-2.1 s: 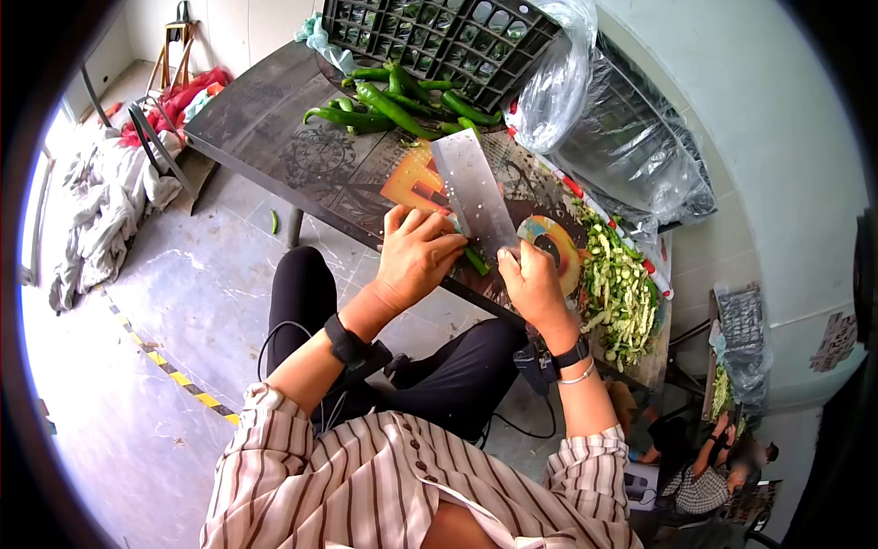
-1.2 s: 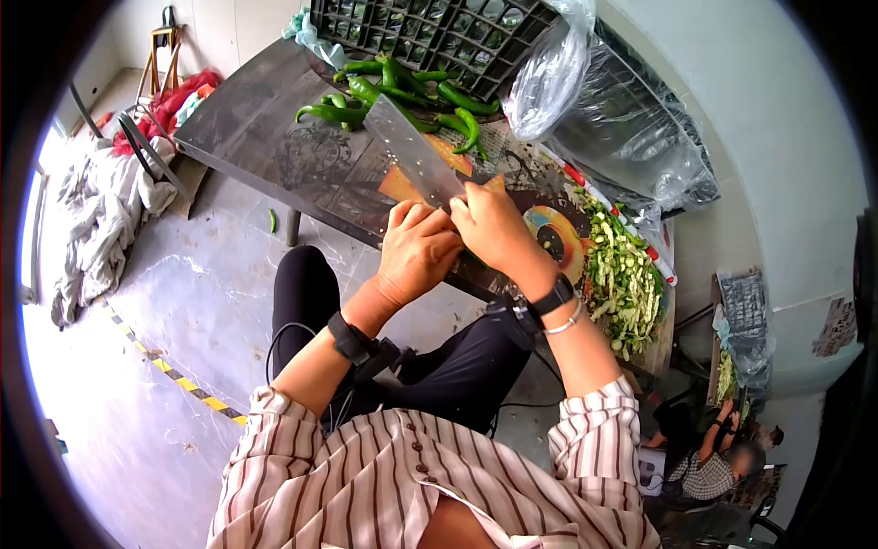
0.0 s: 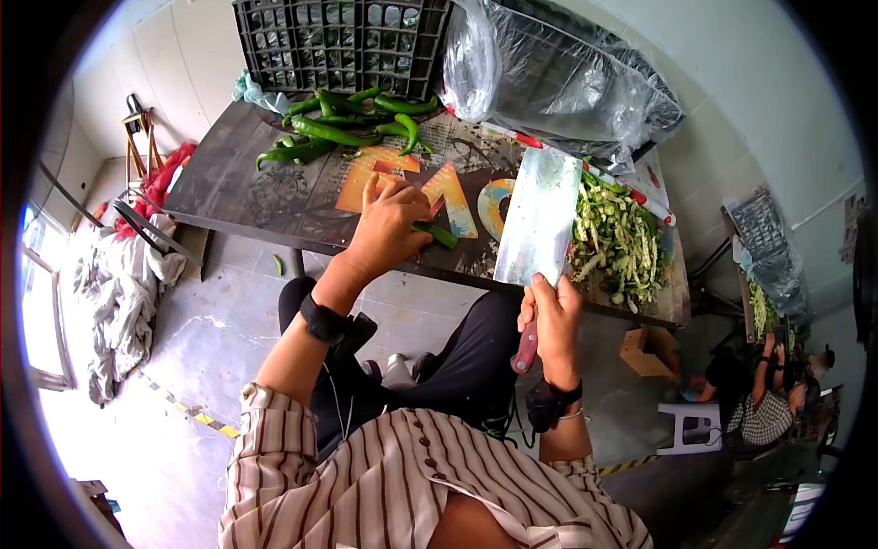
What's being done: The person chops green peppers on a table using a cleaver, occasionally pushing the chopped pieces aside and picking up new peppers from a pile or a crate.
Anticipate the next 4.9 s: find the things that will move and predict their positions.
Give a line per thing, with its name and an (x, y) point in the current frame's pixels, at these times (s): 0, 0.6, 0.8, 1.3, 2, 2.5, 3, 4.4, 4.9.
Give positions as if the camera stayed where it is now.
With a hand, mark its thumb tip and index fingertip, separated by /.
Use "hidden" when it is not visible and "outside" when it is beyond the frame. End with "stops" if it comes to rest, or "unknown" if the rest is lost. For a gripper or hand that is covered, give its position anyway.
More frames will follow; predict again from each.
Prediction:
steel cleaver with red-brown handle: (539, 229) (518, 243) (512, 242) (519, 245) (517, 246) (518, 245) (519, 243) (454, 210) (454, 207)
left hand: (422, 235)/(425, 218) (433, 233)/(433, 218) (428, 235)/(432, 218) (412, 223)/(437, 219) (404, 234)/(418, 223) (418, 240)/(427, 225) (431, 218)/(431, 218) (432, 227)/(430, 222) (432, 227)/(429, 224)
right hand: (536, 272)/(534, 289) (519, 281)/(516, 296) (515, 282)/(513, 296) (522, 284)/(518, 298) (521, 286)/(517, 300) (519, 286)/(517, 300) (524, 284)/(520, 297) (489, 236)/(500, 232) (488, 234)/(501, 231)

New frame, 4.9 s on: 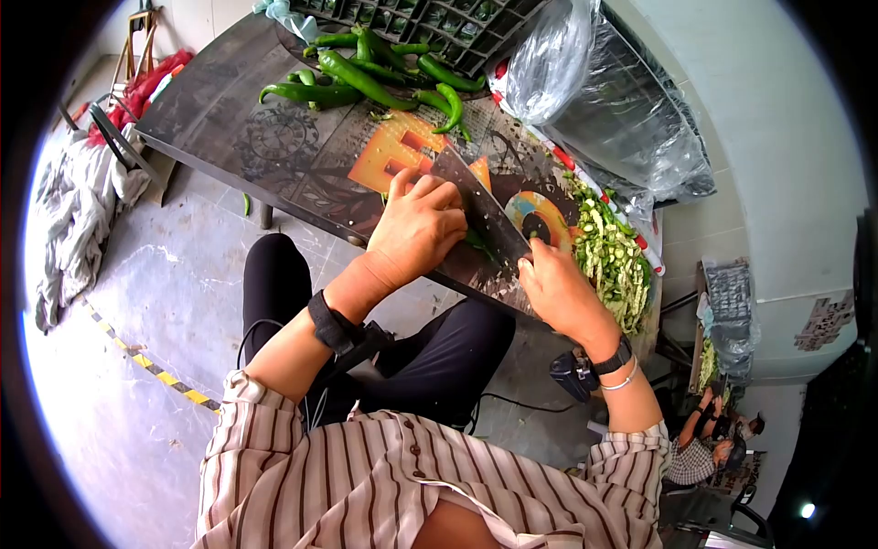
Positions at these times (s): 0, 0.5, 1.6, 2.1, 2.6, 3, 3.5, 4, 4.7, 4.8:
steel cleaver with red-brown handle: (490, 217) (503, 191) (491, 210) (488, 178) (484, 201) (469, 180) (488, 201) (479, 205) (463, 179) (471, 170)
left hand: (459, 231)/(458, 227) (460, 230)/(457, 225) (459, 229)/(458, 225) (459, 227)/(456, 224) (458, 229)/(457, 225) (460, 229)/(457, 224) (462, 228)/(457, 222) (451, 224)/(456, 216) (440, 217)/(440, 212) (439, 216)/(441, 212)
right hand: (520, 259)/(531, 258) (523, 237)/(534, 241) (517, 261)/(530, 264) (509, 224)/(522, 229) (509, 250)/(522, 255) (491, 228)/(503, 229) (510, 247)/(523, 251) (501, 250)/(514, 251) (487, 225)/(498, 226) (489, 217)/(501, 219)

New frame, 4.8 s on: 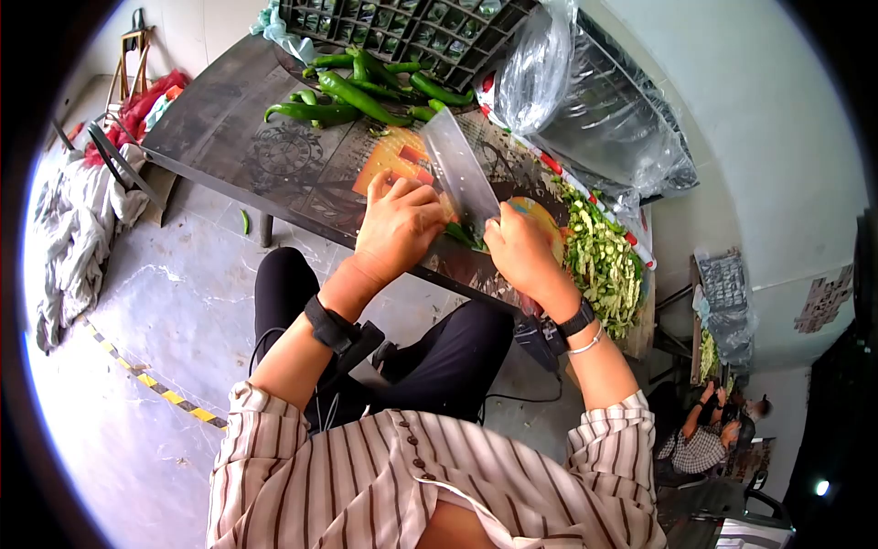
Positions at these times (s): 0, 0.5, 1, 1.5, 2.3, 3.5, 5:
steel cleaver with red-brown handle: (465, 178) (471, 203) (473, 195) (466, 200) (472, 178) (463, 183) (447, 191)
right hand: (484, 221)/(496, 222) (496, 244)/(507, 247) (500, 235)/(513, 239) (492, 239)/(506, 243) (496, 215)/(508, 220) (491, 223)/(503, 226) (482, 231)/(497, 232)

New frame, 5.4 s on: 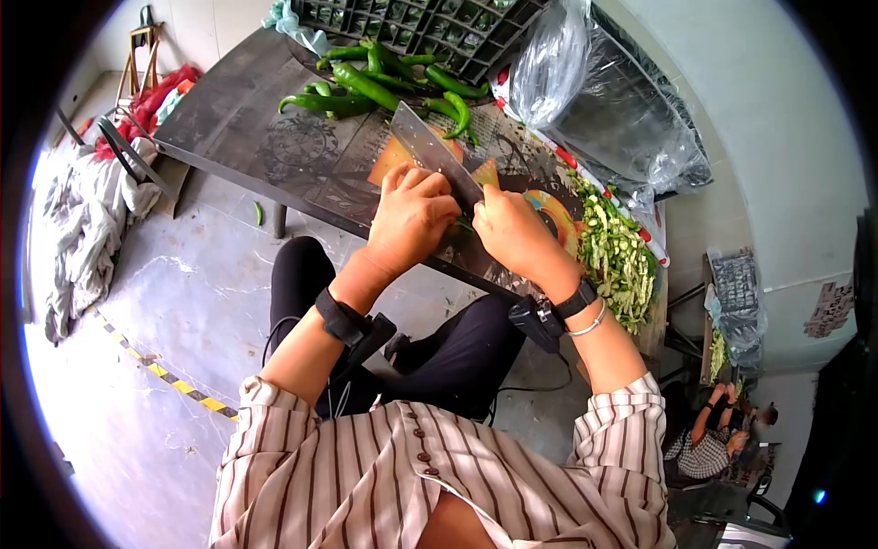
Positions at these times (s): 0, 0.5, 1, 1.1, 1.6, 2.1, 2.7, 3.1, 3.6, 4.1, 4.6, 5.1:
steel cleaver with red-brown handle: (443, 165) (460, 173) (453, 177) (452, 178) (462, 168) (456, 180) (462, 168) (449, 181) (455, 160) (446, 178) (443, 155) (444, 172)
cut green pepper: (464, 226) (458, 221) (454, 219) (453, 219) (453, 217) (455, 219) (452, 217) (450, 221) (451, 211) (449, 221) (452, 212) (452, 209)
left hand: (447, 215)/(452, 209) (442, 214)/(447, 205) (436, 212)/(441, 204) (435, 212)/(439, 206) (435, 211)/(439, 207) stops
right hand: (478, 206)/(489, 207) (493, 214)/(506, 217) (488, 210)/(504, 212) (484, 211)/(498, 214) (496, 206)/(509, 207) (491, 213)/(504, 215) (494, 205)/(507, 208) (485, 215)/(500, 216) (485, 197)/(496, 199) (484, 216)/(497, 217) (471, 191)/(483, 192) (481, 207)/(494, 210)

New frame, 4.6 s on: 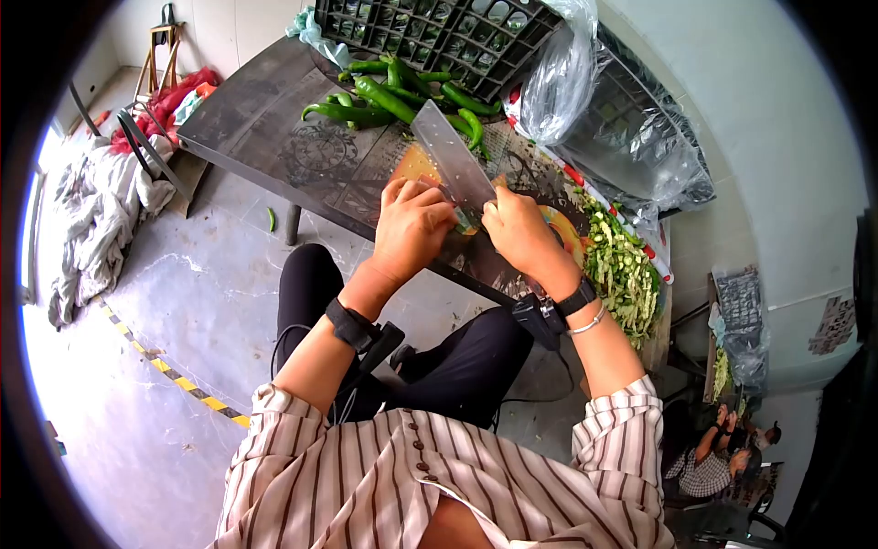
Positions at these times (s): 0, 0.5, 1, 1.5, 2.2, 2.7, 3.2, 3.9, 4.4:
steel cleaver with red-brown handle: (457, 167) (458, 184) (446, 174) (479, 171) (530, 280) (506, 274) (500, 272) (498, 273) (512, 274)
cut green pepper: (464, 222) (465, 220) (465, 217) (466, 215) (484, 222) (500, 231) (494, 234) (502, 239) (513, 241)
left hand: (450, 219)/(449, 217) (448, 220)/(447, 221) (449, 219)/(449, 215) (450, 218)/(449, 213) (454, 211)/(458, 199) (482, 192)/(495, 189) (468, 204)/(487, 206) (486, 226)/(497, 214) (414, 165)/(418, 146)
right hand: (483, 203)/(494, 205) (491, 218)/(504, 221) (475, 210)/(484, 212) (489, 213)/(496, 210) (526, 307)/(521, 313) (502, 301)/(498, 309) (497, 302)/(493, 308) (498, 303)/(493, 310) (515, 309)/(510, 320)

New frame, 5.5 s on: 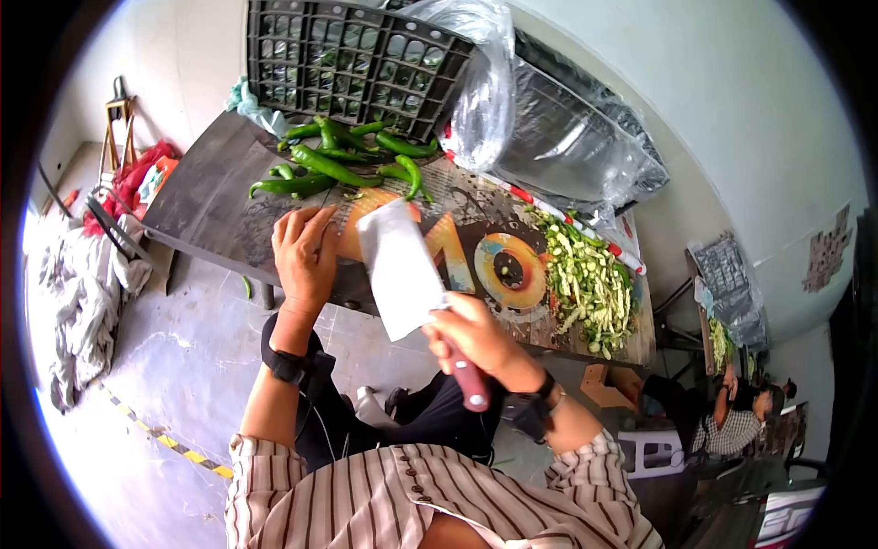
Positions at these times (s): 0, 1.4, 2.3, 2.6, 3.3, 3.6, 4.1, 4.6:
steel cleaver with red-brown handle: (406, 279) (380, 240) (539, 302) (489, 319) (518, 317) (498, 326) (506, 327) (568, 334)
right hand: (429, 312)/(430, 318) (387, 263)/(393, 270) (545, 330)/(543, 335) (504, 353)/(502, 358) (544, 364)/(547, 339) (535, 362)/(530, 335) (517, 367)/(514, 371) (572, 364)/(571, 365)

